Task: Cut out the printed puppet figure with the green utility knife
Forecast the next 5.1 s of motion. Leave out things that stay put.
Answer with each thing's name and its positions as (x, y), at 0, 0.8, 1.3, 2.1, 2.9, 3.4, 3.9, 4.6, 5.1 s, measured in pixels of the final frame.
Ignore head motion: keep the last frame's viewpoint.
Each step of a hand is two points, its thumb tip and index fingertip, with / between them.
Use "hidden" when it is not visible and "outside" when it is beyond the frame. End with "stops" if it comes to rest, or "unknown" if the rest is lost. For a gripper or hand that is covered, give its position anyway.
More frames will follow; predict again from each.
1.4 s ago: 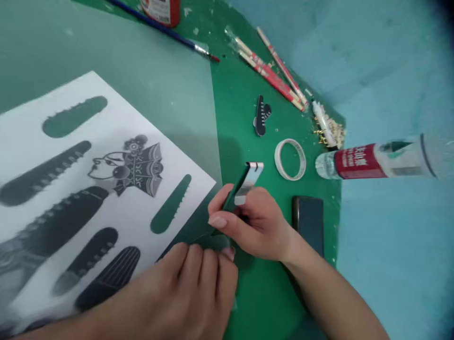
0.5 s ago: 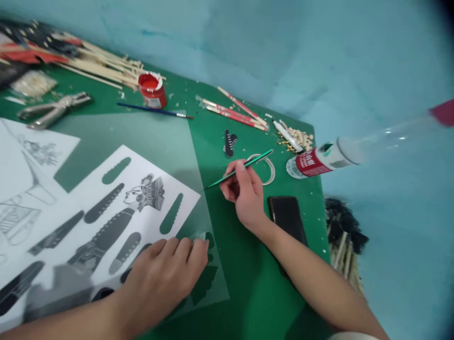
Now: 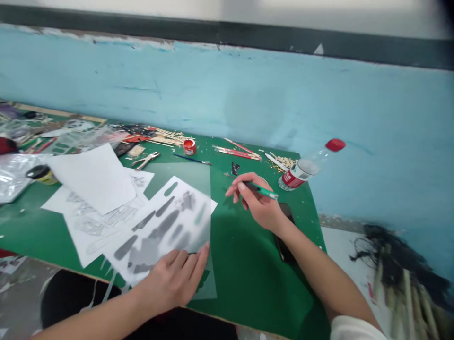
green utility knife: (255, 189) (187, 256) (150, 268) (193, 224) (190, 206) (187, 207) stops
translucent plastic sheet: (170, 227) (139, 222) (104, 191) (192, 178) (197, 176) (195, 176) (198, 176) stops
left hand: (190, 260)/(207, 244) (135, 305)/(143, 291) (74, 253)/(118, 231) (165, 195)/(163, 203) stops
right hand: (236, 183)/(233, 185) (147, 249)/(180, 240) (89, 241)/(149, 230) (185, 214)/(189, 210) (180, 200)/(187, 204) (179, 199)/(180, 209) (177, 199)/(178, 207) stops

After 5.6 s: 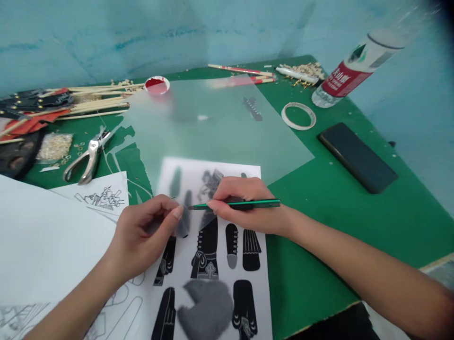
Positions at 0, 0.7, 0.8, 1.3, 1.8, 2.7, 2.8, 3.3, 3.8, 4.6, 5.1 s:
green utility knife: (236, 204) (237, 205) (237, 205) (238, 204) (239, 205) (239, 206) (239, 206) (243, 212) (249, 213) (249, 220) (249, 222)
left hand: (179, 208)/(177, 222) (178, 209)/(177, 223) (178, 209)/(177, 223) (178, 210)/(178, 223) (179, 209)/(177, 223) (179, 209)/(177, 222) (178, 210)/(176, 222) (185, 210)/(186, 205) (180, 207)/(176, 214) (180, 209)/(178, 216) (183, 209)/(181, 216)
right hand: (208, 203)/(218, 213) (210, 204)/(219, 214) (210, 204)/(219, 214) (210, 205)/(219, 213) (211, 205)/(222, 214) (212, 205)/(223, 214) (212, 205)/(223, 214) (213, 205)/(236, 220) (221, 202)/(245, 221) (218, 211)/(238, 228) (218, 211)/(236, 228)

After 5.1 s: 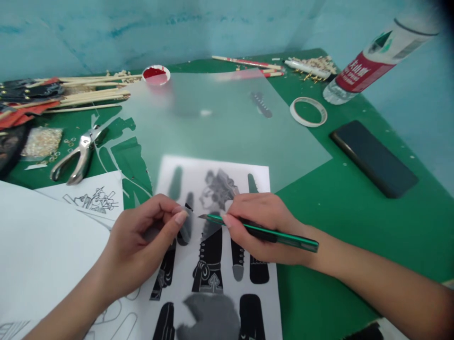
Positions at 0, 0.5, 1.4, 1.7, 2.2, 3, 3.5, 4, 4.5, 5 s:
green utility knife: (260, 231) (262, 234) (259, 238) (260, 236) (260, 239) (259, 245) (260, 245) (262, 243) (258, 250) (256, 249)
right hand: (224, 218)/(245, 238) (226, 213)/(243, 249) (224, 215)/(239, 253) (224, 213)/(240, 255) (222, 217)/(238, 264) (228, 226)/(232, 273) (229, 221)/(223, 264) (228, 220)/(223, 261) (230, 226)/(222, 266) (226, 225)/(218, 261)

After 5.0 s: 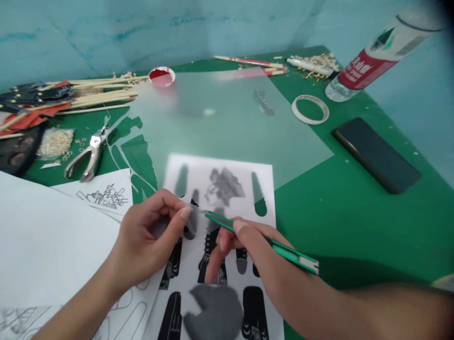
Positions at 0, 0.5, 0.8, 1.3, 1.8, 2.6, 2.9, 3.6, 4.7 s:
green utility knife: (260, 241) (283, 228) (303, 218) (271, 211) (274, 238) (252, 250) (257, 247) (251, 246) (250, 248)
translucent plastic sheet: (219, 137) (219, 135) (216, 137) (214, 139) (209, 136) stops
left hand: (188, 209)/(184, 219) (185, 206)/(181, 217) (186, 204)/(184, 212) (195, 209)/(199, 201) (191, 207)/(201, 193) (188, 207)/(190, 211) (190, 207)/(192, 210) stops

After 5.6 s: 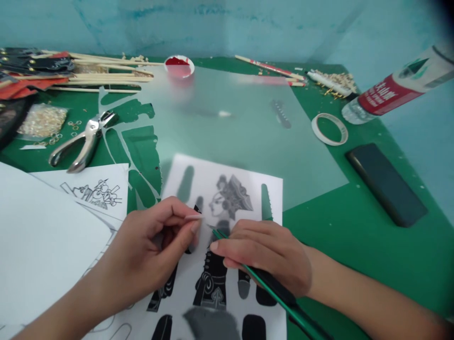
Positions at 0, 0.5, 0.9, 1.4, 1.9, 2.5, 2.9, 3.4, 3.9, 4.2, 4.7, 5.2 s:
green utility knife: (266, 281) (264, 281) (260, 280) (259, 281) (259, 283) (259, 282) (265, 278) (288, 291) (284, 287) (284, 286) (285, 284) (280, 283)
left hand: (195, 222)/(197, 225) (196, 222)/(197, 227) (195, 221)/(198, 227) (195, 221)/(197, 226) (196, 223)/(197, 228) (197, 223)/(197, 229) (196, 221)/(195, 229) (195, 223)/(194, 226) (197, 224)/(196, 230) (196, 225)/(194, 229) (198, 224)/(196, 232) (199, 232)/(195, 237)
right hand: (229, 258)/(211, 250) (228, 255)/(210, 251) (227, 256)/(210, 251) (229, 259)/(213, 256) (227, 259)/(213, 255) (228, 258)/(211, 253) (230, 258)/(214, 254) (241, 269)/(222, 259) (234, 266)/(217, 255) (235, 265)/(218, 256) (237, 261)/(218, 253) (234, 260)/(215, 254)

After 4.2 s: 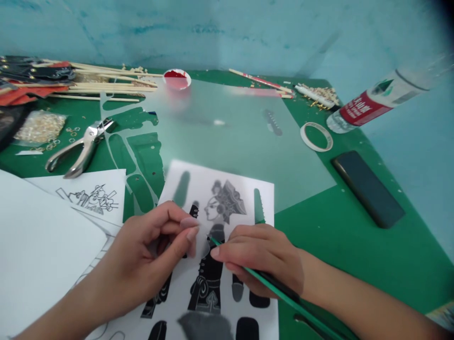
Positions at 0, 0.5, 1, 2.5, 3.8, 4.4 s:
green utility knife: (273, 282) (274, 281) (270, 280) (296, 285) (306, 278) (293, 241)
left hand: (192, 228)/(190, 232) (194, 227)/(191, 235) (195, 235)/(191, 240) (195, 235)/(195, 240) (195, 234)/(194, 240) (197, 242)/(199, 251)
right hand: (228, 265)/(212, 257) (230, 261)/(212, 254) (227, 261)/(210, 255) (242, 269)/(216, 260) (248, 271)/(222, 263) (243, 253)/(221, 255)

